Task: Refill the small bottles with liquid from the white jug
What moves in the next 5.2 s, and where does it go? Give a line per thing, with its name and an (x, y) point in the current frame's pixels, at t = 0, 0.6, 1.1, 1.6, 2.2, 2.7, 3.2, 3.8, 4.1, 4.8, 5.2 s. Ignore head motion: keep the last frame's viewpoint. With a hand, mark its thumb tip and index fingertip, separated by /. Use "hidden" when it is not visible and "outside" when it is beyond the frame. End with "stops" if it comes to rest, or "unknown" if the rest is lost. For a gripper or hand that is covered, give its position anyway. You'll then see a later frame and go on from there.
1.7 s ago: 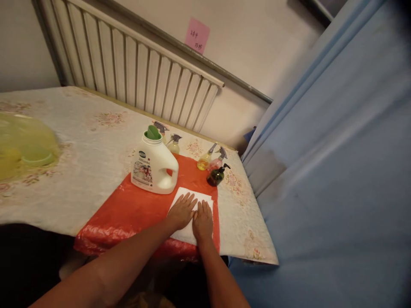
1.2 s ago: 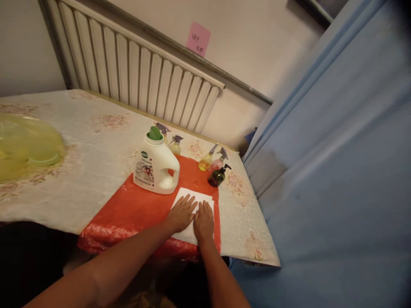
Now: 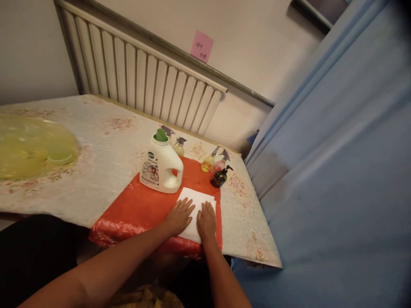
white folded cloth: (194, 215) (194, 216) (202, 217) (192, 234) (127, 224) (127, 224) (126, 225) (128, 224) (128, 226) (125, 228) (112, 241)
left hand: (191, 216)/(195, 206) (181, 207)/(178, 202) (190, 211)/(190, 207) (176, 227)/(180, 221) (110, 212)/(118, 205) (105, 215)/(109, 211) (104, 215)/(109, 211) (117, 202)/(117, 199) (141, 201)/(152, 190) (155, 206)/(154, 205) (117, 220)/(124, 214)
right hand: (202, 212)/(203, 203) (211, 215)/(215, 213) (217, 215)/(217, 212) (208, 226)/(208, 224) (154, 216)/(155, 213) (157, 222)/(158, 222) (148, 225)/(150, 225) (165, 209)/(163, 211) (163, 207)/(164, 208) (158, 203)/(158, 203) (144, 221)/(145, 220)

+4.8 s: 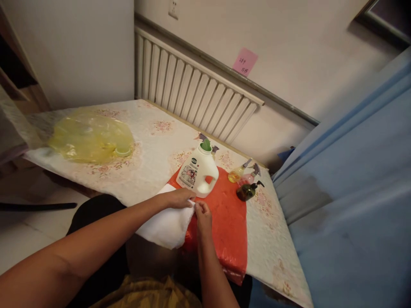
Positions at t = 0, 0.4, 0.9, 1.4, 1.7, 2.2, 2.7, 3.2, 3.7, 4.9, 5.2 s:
white folded cloth: (168, 220) (161, 228) (165, 247) (168, 250) (167, 241) (172, 218) (172, 217) (172, 214) stops
left hand: (191, 206)/(190, 205) (163, 211)/(169, 207) (135, 231)/(143, 230) (136, 244)/(136, 242) (141, 226)/(139, 224) (167, 185)/(168, 183) (155, 208)/(156, 199) (150, 203)/(155, 196) (175, 202)/(177, 191) (171, 204)/(177, 193) (172, 203)/(177, 193)
right hand: (196, 204)/(194, 204) (186, 218)/(186, 218) (185, 243)/(185, 241) (190, 245)/(190, 244) (197, 238)/(200, 238) (198, 198)/(200, 196) (197, 203)/(198, 197) (198, 201)/(198, 198) (186, 210)/(182, 208) (209, 154)/(214, 152) (210, 152)/(211, 153)

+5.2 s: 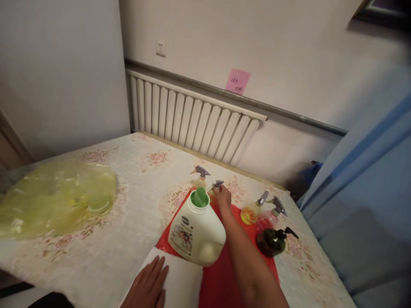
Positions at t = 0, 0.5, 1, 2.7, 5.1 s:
small clear yellow bottle: (214, 199) (235, 207) (242, 292) hidden outside
gray and white spray head with tube: (218, 186) (252, 196) (268, 291) hidden outside
right hand: (214, 187)/(215, 188) (245, 196)/(244, 197) (255, 282)/(251, 273) unknown

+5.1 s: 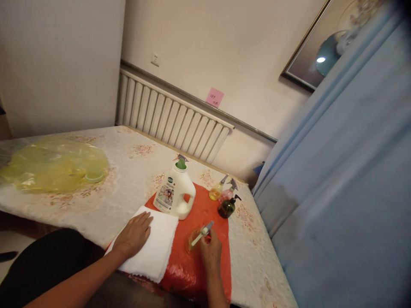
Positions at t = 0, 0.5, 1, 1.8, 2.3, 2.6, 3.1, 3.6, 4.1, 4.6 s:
left hand: (148, 227)/(152, 218) (149, 227)/(153, 218) (149, 227)/(153, 218) (149, 227)/(153, 218) (148, 228)/(153, 218) (149, 228)/(153, 218) (149, 227)/(153, 218) (148, 227)/(153, 218) (171, 249)/(176, 234) (166, 253)/(174, 236)

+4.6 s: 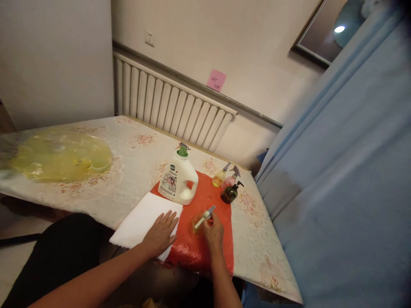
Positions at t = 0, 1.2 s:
left hand: (172, 234)/(179, 219) (195, 234)/(195, 202)

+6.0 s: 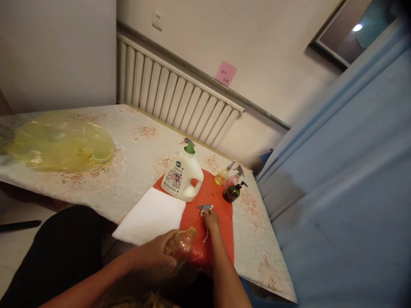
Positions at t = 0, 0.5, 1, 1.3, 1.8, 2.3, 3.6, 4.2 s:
small clear yellow bottle: (180, 246) (179, 247) (180, 250) (180, 250) (180, 251) (180, 250) (181, 238) (186, 207)
left hand: (177, 267)/(189, 235) (174, 266)/(188, 235) (178, 267)/(189, 235) (179, 268)/(190, 235) (179, 270)/(191, 236) (178, 269)/(189, 236) (176, 253)/(189, 226) (179, 218)/(190, 195)

